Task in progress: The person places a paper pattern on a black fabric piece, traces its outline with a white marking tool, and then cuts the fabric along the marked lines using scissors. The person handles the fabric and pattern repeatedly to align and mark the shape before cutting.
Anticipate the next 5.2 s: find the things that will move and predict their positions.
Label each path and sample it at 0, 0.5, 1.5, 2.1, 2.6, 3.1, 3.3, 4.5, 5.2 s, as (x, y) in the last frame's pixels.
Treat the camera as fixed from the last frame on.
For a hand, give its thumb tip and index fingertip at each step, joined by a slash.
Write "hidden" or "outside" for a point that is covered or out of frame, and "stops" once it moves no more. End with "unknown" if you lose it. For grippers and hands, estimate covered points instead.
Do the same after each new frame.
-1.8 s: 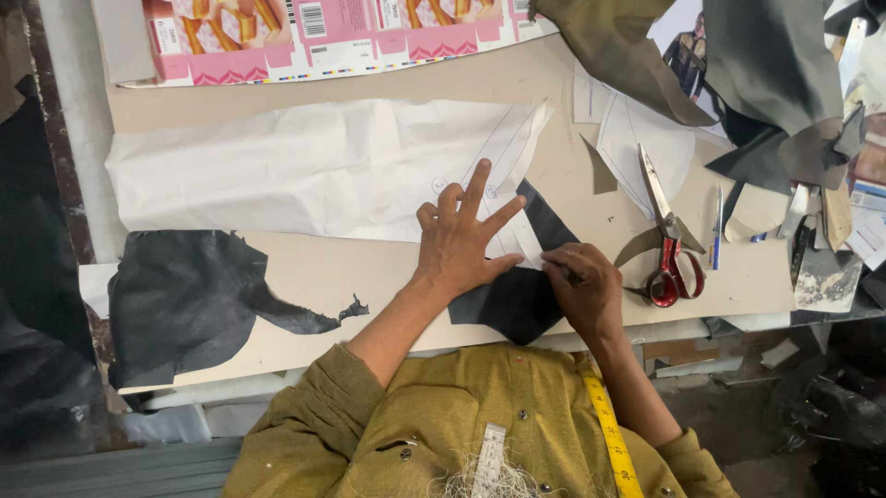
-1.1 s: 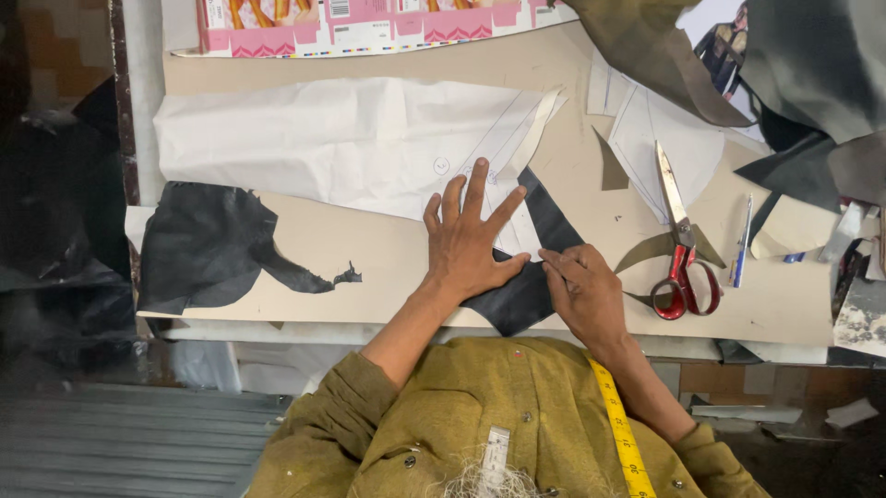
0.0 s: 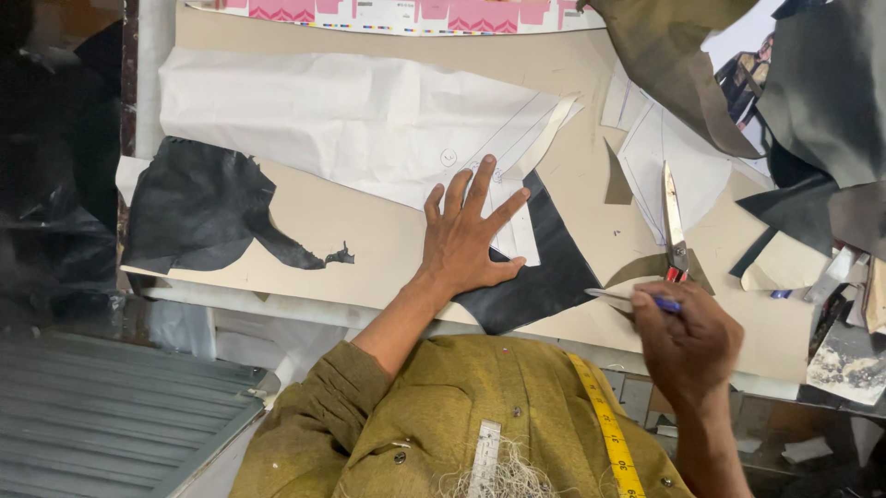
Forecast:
large white paper pattern: (363, 127) (349, 131) (341, 133) (336, 131) (327, 132) (327, 134) (327, 134) (338, 105) (317, 38)
V-shaped white paper strip: hidden hidden (523, 185) (520, 189) (516, 188) (518, 188) (519, 189) (501, 201) (486, 232)
black kite-shaped fabric piece: (540, 271) (540, 271) (540, 271) (540, 271) (540, 271) (540, 271) (540, 271) (540, 271) (498, 218)
blue and white pen: (634, 297) (565, 279) (570, 248) (574, 247) (576, 288) (553, 291) (557, 291) (582, 264) (588, 259)
left hand: (518, 267)/(527, 196) (519, 248)/(526, 196) (522, 252)/(525, 194) stops
right hand: (644, 288)/(642, 288) (554, 276)/(558, 267) (535, 261)/(555, 246) (537, 262)/(562, 244) (603, 276)/(569, 263) (545, 288)/(544, 273) (546, 284)/(544, 271) (546, 270)/(568, 264) (555, 272)/(578, 262)

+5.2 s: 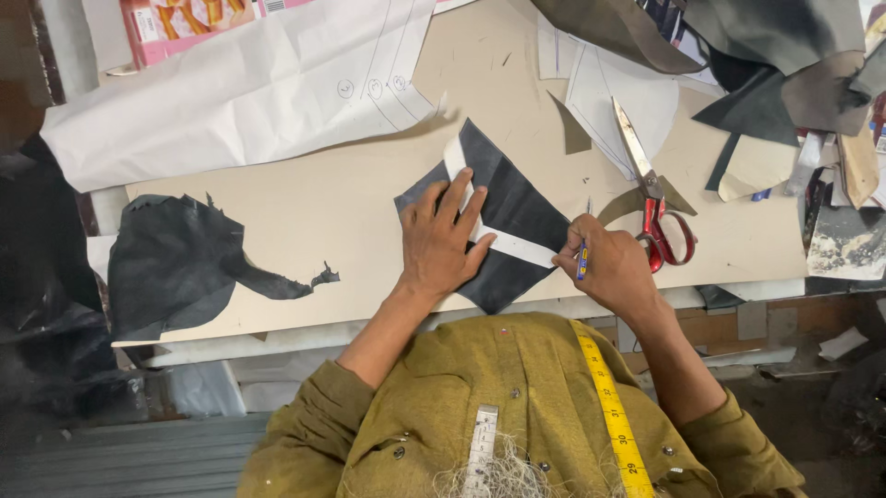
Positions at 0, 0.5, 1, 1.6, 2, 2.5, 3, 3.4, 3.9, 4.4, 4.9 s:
V-shaped white paper strip: (482, 234) (480, 232) (489, 254) (491, 254) (491, 253) (492, 251) (487, 250) (488, 248) (478, 251) (478, 251) (500, 246)
blue and white pen: (584, 242) (676, 172) (689, 176) stops
left hand: (489, 239)/(482, 192) (497, 242)/(481, 190) (485, 257)/(476, 224) (493, 258)/(472, 217) (492, 256)/(460, 210) (489, 255)/(462, 207) (487, 255)/(464, 210) (485, 255)/(465, 210) (476, 254)/(457, 211) (477, 255)/(454, 213) (492, 260)/(470, 214)
right hand: (559, 259)/(580, 245) (624, 224)/(633, 221) (564, 244)/(577, 242) (567, 247)/(583, 252) (574, 244)/(585, 251) (576, 242)/(585, 248) (572, 239)/(584, 244) (589, 235)/(599, 236) (557, 241)/(570, 244) (554, 239)/(572, 243) (571, 227)/(586, 231)

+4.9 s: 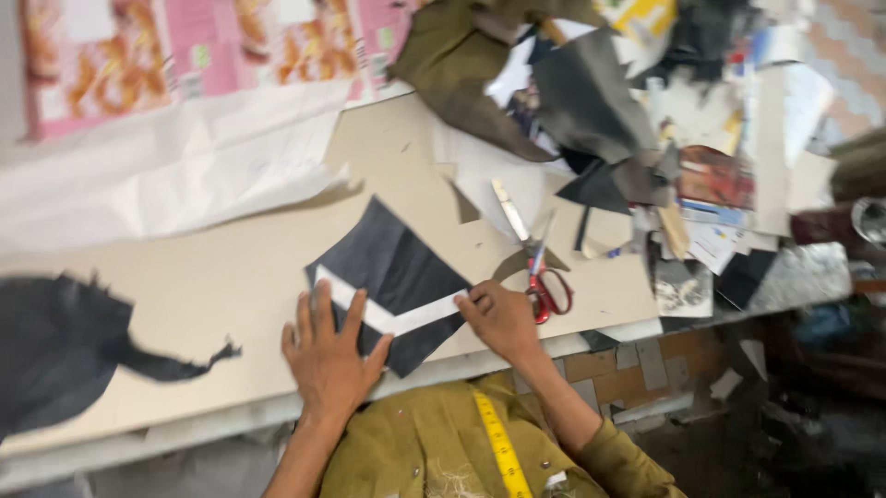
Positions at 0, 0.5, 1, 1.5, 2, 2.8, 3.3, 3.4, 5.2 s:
V-shaped white paper strip: (393, 325) (388, 341) (384, 362) (394, 357) (391, 348) (395, 325) (397, 322) (398, 322) hidden
left hand: (386, 339)/(361, 296) (371, 354)/(354, 307) (366, 375)/(352, 325) (373, 369)/(360, 321) (356, 358)/(337, 314) (360, 368)/(359, 343) (393, 357)/(393, 320) (391, 359)/(391, 321) unknown
right hand: (459, 301)/(473, 303) (458, 314)/(469, 315) (457, 341)/(468, 331) (466, 332)/(478, 327) (465, 330)/(476, 321) (470, 325)/(482, 310) (466, 301)/(477, 281) (468, 305)/(476, 282) unknown

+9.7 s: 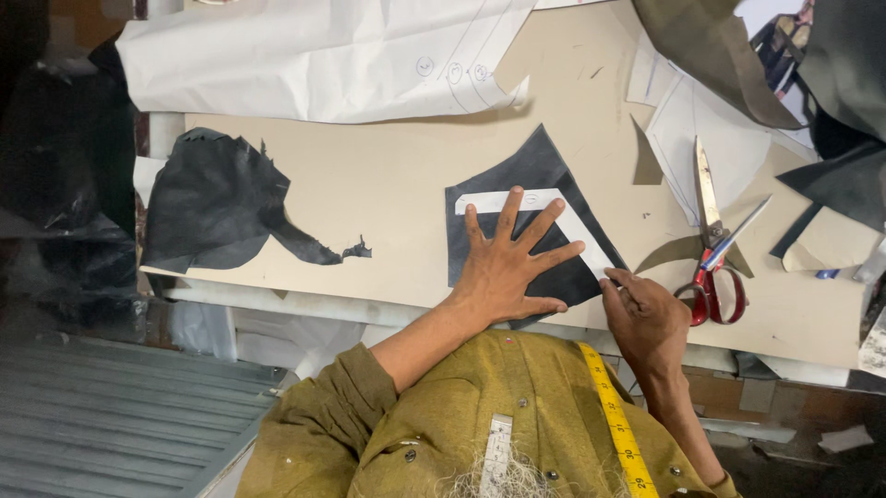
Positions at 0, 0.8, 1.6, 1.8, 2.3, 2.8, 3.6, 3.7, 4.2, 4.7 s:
V-shaped white paper strip: (552, 198) (554, 199) (550, 201) (551, 202) (552, 201) (552, 198) (550, 192) (551, 191) (539, 181) (541, 171)
left hand: (566, 313)/(583, 248) (564, 312)/(581, 249) (559, 315)/(580, 251) (559, 315)/(579, 251) (561, 313)/(580, 245) (560, 313)/(578, 243) (558, 306)/(579, 243) (556, 305)/(578, 241) (551, 289)/(575, 225) (543, 274)/(568, 218)
right hand: (606, 286)/(611, 271) (601, 284)/(617, 263) (606, 272)/(610, 275) (603, 268)/(613, 259) (593, 249)/(609, 240) (594, 249)/(611, 241) (607, 261)/(633, 248) (605, 260)/(630, 247) (646, 251)/(666, 244) outside

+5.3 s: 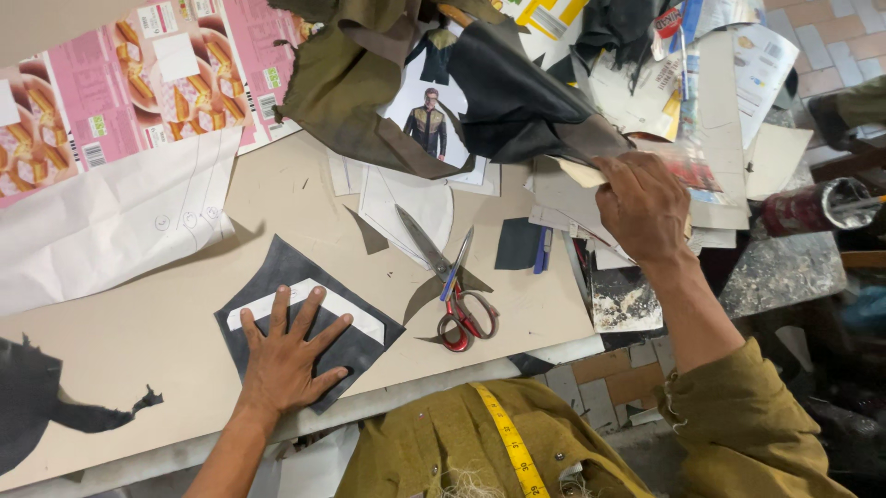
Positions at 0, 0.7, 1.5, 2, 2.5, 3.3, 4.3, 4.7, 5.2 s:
V-shaped white paper strip: (310, 288) (308, 295) (301, 297) (320, 295) (329, 310) (317, 298) (345, 300) (356, 294) (360, 295)
metal ruler: hidden hidden (535, 126) (535, 126) (535, 126) (535, 126) (547, 154) (577, 233) (436, 273)
large dark gray leather scrap: (509, 94) (510, 93) (591, 11) (608, 20) stops
gray-brown leather scrap: (590, 140) (556, 178) (631, 77) (627, 95) stops
black triangular leather scrap: (533, 141) (506, 192) (475, 232) stops
left hand: (349, 372)/(349, 316) (349, 376)/(349, 323) (345, 376)/(344, 323) (358, 374)/(355, 325) (359, 395)/(361, 344) (358, 376)/(357, 326) (389, 374)/(382, 324) (402, 373)/(395, 321) (408, 370)/(401, 320)
right hand: (610, 185)/(597, 163) (533, 216)/(571, 147) (570, 183)/(579, 112) (579, 136)/(567, 123) (577, 143)/(592, 124) (459, 335)/(474, 311) (575, 226)/(600, 212) (631, 280)/(627, 291) (538, 340)/(536, 340)

